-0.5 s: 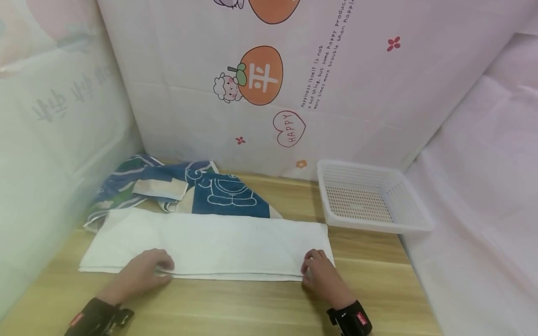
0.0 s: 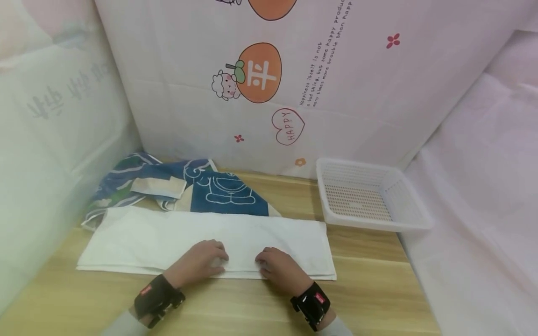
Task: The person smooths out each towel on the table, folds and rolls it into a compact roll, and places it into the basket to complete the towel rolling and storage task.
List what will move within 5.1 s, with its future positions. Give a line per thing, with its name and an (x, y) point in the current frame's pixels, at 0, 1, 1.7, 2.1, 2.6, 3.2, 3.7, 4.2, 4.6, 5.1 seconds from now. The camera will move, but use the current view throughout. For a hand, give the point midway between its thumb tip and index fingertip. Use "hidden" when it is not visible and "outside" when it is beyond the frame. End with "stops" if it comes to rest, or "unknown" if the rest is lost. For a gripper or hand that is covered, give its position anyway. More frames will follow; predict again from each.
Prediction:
white towel: (208, 235) (210, 244) (208, 244) (210, 246) (209, 245) (208, 244) (224, 245) (239, 250) (232, 238) (233, 231)
left hand: (230, 266) (179, 231) (139, 243) (136, 244) (94, 252) (94, 236) (165, 195) (243, 233) (249, 251) (235, 247)
right hand: (265, 267) (308, 250) (338, 271) (339, 274) (290, 246) (278, 240) (251, 212) (238, 226) (242, 228) (247, 200)

